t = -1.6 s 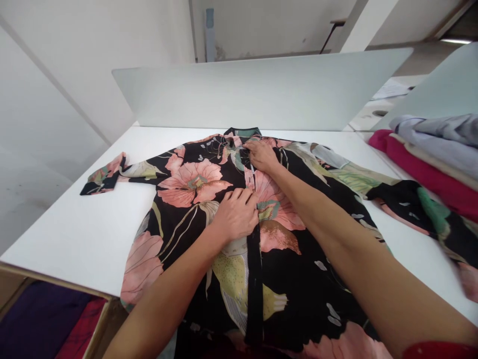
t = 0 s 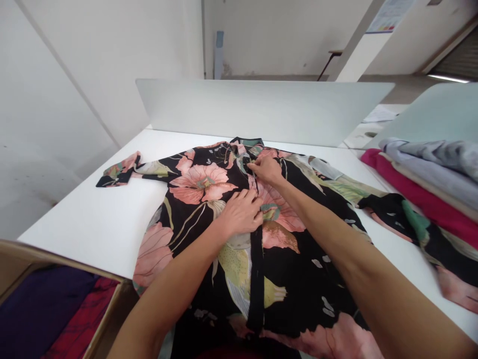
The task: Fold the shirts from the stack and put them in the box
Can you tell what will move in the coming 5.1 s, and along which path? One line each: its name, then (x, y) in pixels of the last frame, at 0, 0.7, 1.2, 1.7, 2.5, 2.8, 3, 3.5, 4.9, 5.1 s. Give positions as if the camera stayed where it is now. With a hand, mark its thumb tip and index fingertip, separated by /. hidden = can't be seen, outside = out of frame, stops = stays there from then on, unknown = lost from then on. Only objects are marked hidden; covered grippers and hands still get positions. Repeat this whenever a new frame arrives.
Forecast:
black floral long-sleeved shirt: (257, 226) (258, 226) (255, 220) (253, 220) (252, 221) (251, 223) (251, 221) (241, 218) (242, 221) (244, 221)
left hand: (259, 211)/(258, 205) (260, 211)/(258, 205) (241, 183)/(240, 178) (157, 164)/(148, 163) (182, 159)/(182, 153) (235, 176)/(236, 164) (251, 186)/(250, 172) (249, 172)/(245, 160) (287, 222)/(289, 210) (285, 224)/(285, 211)
right hand: (250, 165)/(253, 171) (251, 167)/(251, 170) (251, 168)/(252, 168) (252, 167)/(252, 167) (253, 167)/(252, 167) (254, 165)/(252, 166) (258, 162)/(254, 163) (258, 159)/(254, 158) outside/(467, 299) outside

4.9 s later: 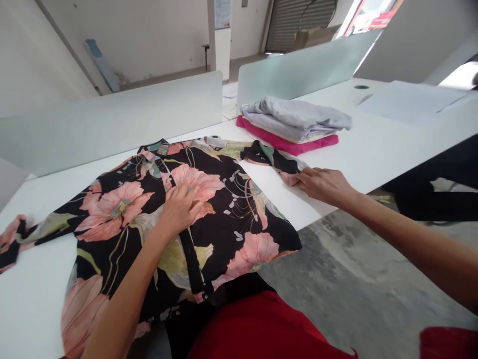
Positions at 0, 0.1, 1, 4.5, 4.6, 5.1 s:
left hand: (199, 202)/(199, 192) (198, 204)/(198, 194) (157, 111)/(169, 126) (165, 135)/(163, 136) (164, 138)/(160, 136) (169, 152)/(167, 149)
right hand: (301, 184)/(296, 187) (298, 173)/(301, 178) (147, 131)/(154, 135) (185, 184)/(183, 190) (184, 193)/(178, 195) (180, 192)/(177, 194)

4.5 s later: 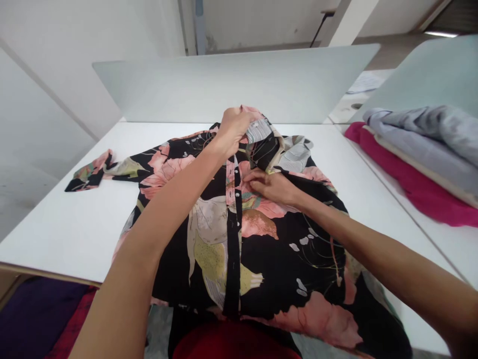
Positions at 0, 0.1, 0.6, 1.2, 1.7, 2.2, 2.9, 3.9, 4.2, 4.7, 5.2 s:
left hand: (262, 114)/(258, 114) (259, 117)/(257, 112) (256, 136)/(257, 132) (240, 163)/(236, 166) (236, 176)/(229, 171) (232, 174)/(228, 170) (234, 174)/(228, 171) (229, 170)/(226, 169) (229, 169)/(226, 173) (230, 164)/(226, 166) (234, 184)/(230, 184)
right hand: (251, 180)/(245, 184) (245, 188)/(236, 186) (242, 186)/(236, 186) (248, 167)/(249, 166) (249, 185)/(241, 187) (245, 191)/(239, 189) (244, 192)/(238, 189) (241, 190)/(237, 188) (241, 191)/(237, 190) (242, 190)/(238, 189) (246, 185)/(239, 185)

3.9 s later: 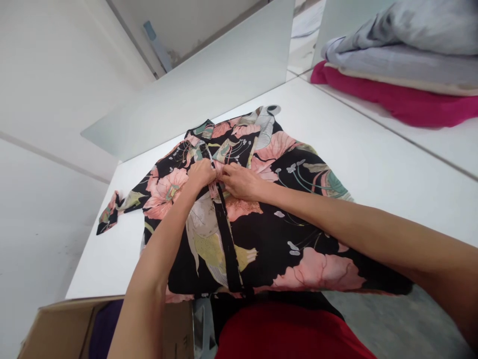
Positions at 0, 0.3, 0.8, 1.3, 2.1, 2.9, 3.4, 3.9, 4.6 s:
black floral long-sleeved shirt: (221, 205) (219, 205) (221, 204) (221, 203) (226, 202) (221, 205) (222, 204) (229, 200) (230, 204)
left hand: (209, 170)/(209, 170) (208, 169)/(209, 173) (206, 165)/(206, 167) (216, 180)/(215, 182) (216, 178)/(217, 174) (188, 158)/(197, 169) (190, 167)/(188, 164) unknown

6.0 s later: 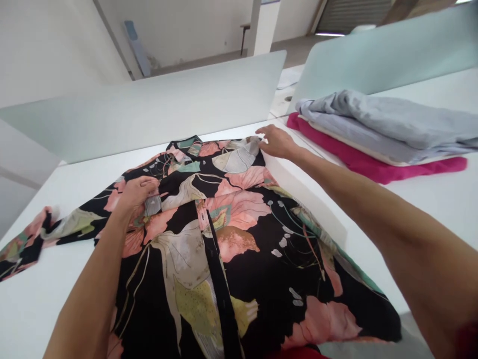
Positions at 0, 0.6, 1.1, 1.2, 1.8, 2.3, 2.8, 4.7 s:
left hand: (160, 184)/(158, 183) (168, 175)/(167, 174) (177, 182)/(177, 183) (177, 183)/(178, 183) (180, 179)/(182, 176) (176, 183)/(178, 182) (173, 184)/(178, 184) (73, 241)/(81, 237)
right hand: (259, 143)/(256, 136) (273, 175)/(275, 175) (295, 177)/(294, 179) (289, 177)/(291, 177) (294, 172)/(291, 175) (283, 171)/(280, 159) (256, 180)/(254, 165) unknown

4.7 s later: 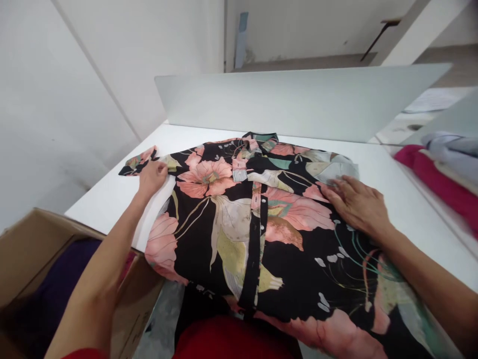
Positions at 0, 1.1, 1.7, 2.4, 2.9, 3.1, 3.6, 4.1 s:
black floral long-sleeved shirt: (255, 217) (264, 216) (262, 218) (265, 220) (250, 222) (249, 225) (251, 220) (252, 216)
left hand: (166, 169)/(169, 170) (176, 175)/(180, 175) (152, 171)/(155, 169) (140, 174)/(141, 169) (69, 123)/(69, 129) (70, 120)/(64, 127) unknown

